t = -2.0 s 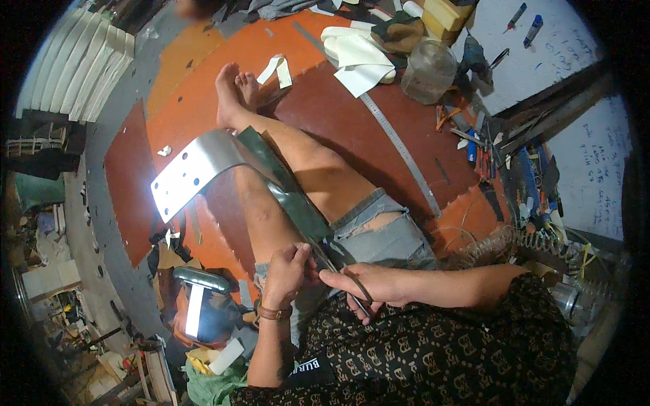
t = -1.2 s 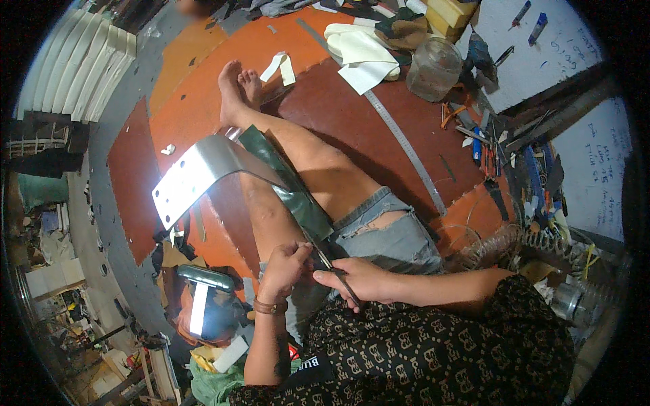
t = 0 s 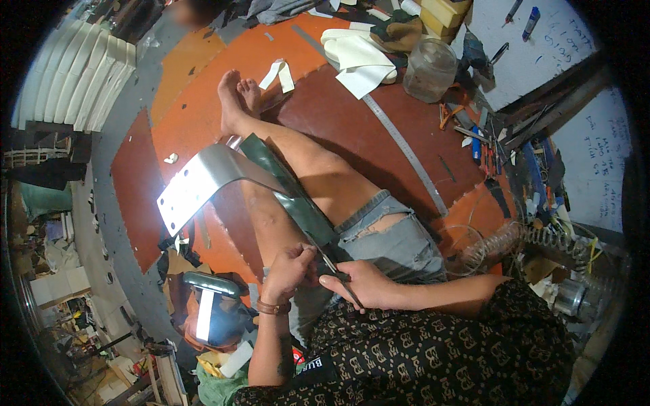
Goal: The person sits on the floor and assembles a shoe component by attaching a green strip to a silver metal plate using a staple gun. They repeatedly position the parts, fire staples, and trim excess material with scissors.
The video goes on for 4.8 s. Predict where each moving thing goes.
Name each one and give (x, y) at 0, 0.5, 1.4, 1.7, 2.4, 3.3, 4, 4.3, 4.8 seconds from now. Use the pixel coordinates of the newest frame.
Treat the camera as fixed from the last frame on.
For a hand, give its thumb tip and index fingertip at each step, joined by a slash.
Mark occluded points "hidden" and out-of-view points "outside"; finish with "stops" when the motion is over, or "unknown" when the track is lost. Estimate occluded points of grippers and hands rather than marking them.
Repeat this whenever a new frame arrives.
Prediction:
metal scissors: (334, 271) (333, 263) (332, 264) (329, 258) (328, 259) (323, 253) (322, 249) (320, 245) (319, 244)
right hand: (321, 280)/(329, 287) (316, 274)/(331, 281) (318, 274)/(323, 280) (312, 268)/(318, 269) (315, 267)/(320, 266) (308, 263)/(315, 260) (305, 259)/(315, 258) (304, 253)/(314, 254) (302, 251)/(312, 251)

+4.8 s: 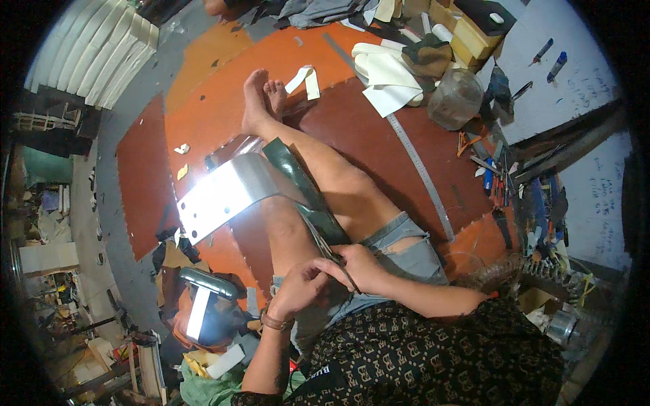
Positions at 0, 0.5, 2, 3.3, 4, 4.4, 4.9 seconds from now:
metal scissors: (333, 258) (328, 253) (323, 247) (317, 238) (315, 234) stops
left hand: (328, 272)/(335, 275) (329, 273)/(336, 275) (326, 280)/(327, 284) (327, 283)/(327, 286) stops
right hand: (316, 264)/(324, 264) (315, 261)/(323, 263) (312, 257)/(318, 258) (300, 244)/(317, 251) (295, 241)/(318, 246) (294, 239)/(315, 245) (293, 236)/(316, 243)

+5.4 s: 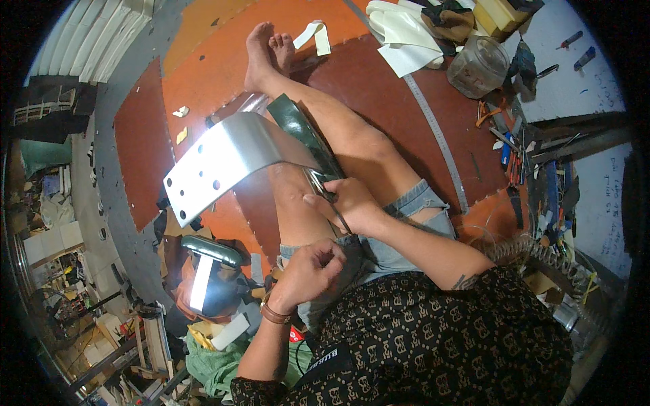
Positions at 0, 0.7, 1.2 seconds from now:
curved silver metal plate with green leather strip: (264, 139) (271, 136) (301, 130)
metal scissors: (325, 194) (350, 212) (470, 180)
left hand: (346, 264)/(343, 269) (238, 202)/(234, 190) (304, 174)/(258, 93)
right hand: (304, 201)/(328, 209) (355, 246)/(351, 229) (458, 193)/(466, 176)

